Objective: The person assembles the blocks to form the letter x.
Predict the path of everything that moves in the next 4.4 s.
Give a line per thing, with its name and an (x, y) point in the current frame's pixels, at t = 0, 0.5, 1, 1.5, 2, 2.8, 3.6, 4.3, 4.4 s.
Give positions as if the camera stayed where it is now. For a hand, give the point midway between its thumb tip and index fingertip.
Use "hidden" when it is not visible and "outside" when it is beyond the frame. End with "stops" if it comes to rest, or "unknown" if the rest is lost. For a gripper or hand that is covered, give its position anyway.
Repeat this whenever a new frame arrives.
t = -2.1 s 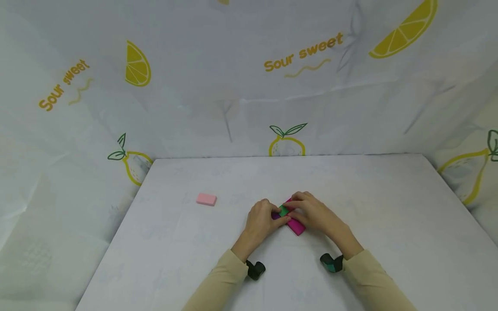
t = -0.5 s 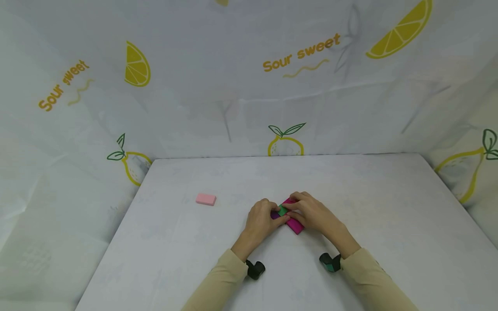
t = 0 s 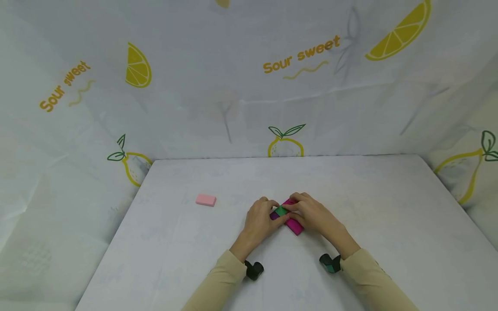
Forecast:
light pink rectangular block: (205, 200) (205, 200) (205, 200) (205, 200) (208, 199) (208, 199) (228, 197) (250, 196) (253, 196)
left hand: (290, 213) (259, 198) (236, 197) (218, 199) (216, 202) (218, 203) (237, 198) (258, 196) (262, 197)

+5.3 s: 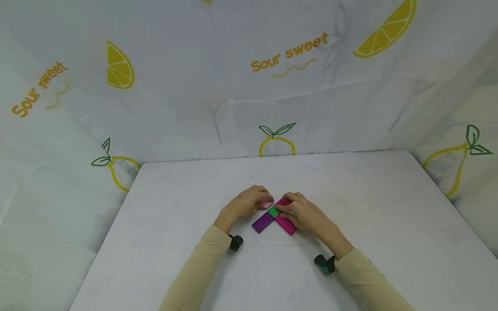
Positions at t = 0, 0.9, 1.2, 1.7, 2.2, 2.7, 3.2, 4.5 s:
left hand: (275, 205) (277, 208) (277, 209) (277, 209) (276, 206) (276, 217) (276, 218) (273, 227)

